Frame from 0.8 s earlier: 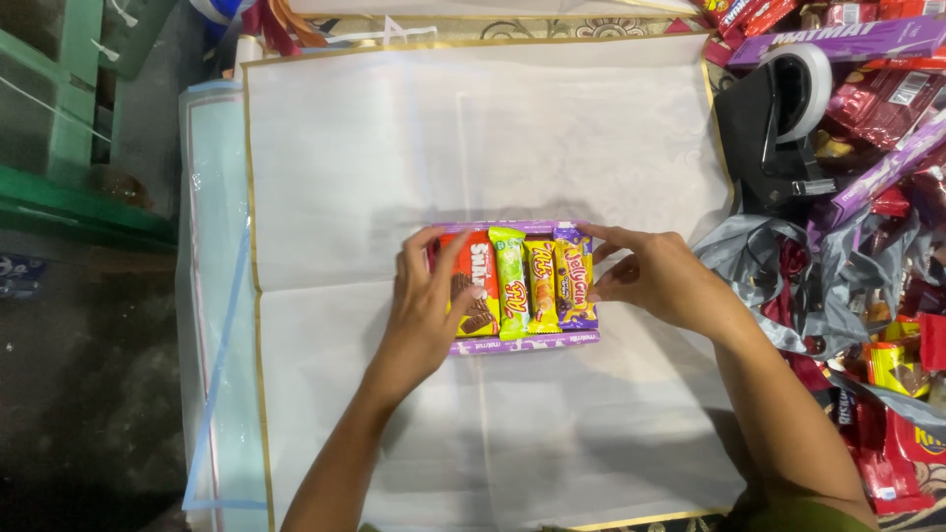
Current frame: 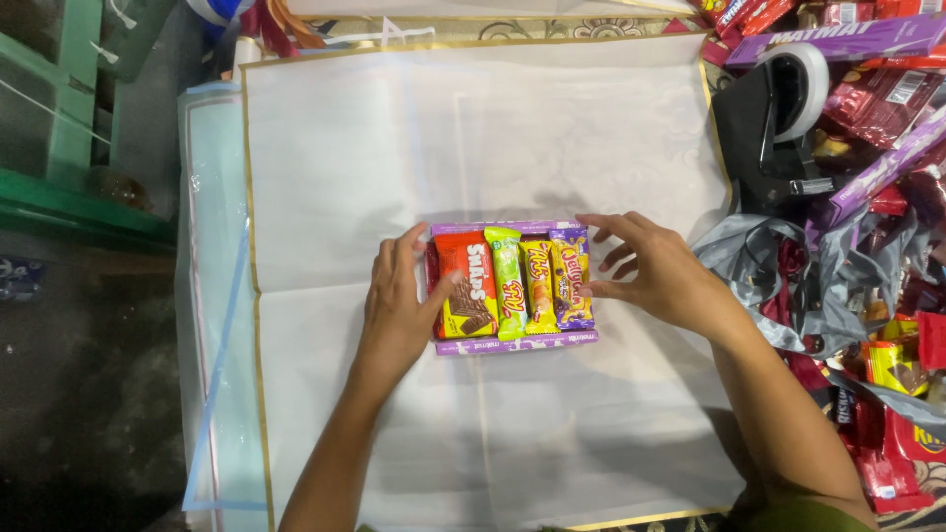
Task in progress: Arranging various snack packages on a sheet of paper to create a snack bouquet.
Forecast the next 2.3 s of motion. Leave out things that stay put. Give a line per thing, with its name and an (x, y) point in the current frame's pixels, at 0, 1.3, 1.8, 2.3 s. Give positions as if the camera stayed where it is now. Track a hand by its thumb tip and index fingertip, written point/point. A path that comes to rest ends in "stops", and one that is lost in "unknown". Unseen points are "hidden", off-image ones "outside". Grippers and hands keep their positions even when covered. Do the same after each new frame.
left hand: (458, 273)/(424, 225) (721, 320)/(735, 285) (786, 204)/(794, 177) (767, 202)/(772, 171)
right hand: (584, 299)/(581, 220) (839, 149)/(842, 150) (820, 153)/(819, 170) (846, 247)/(847, 263)

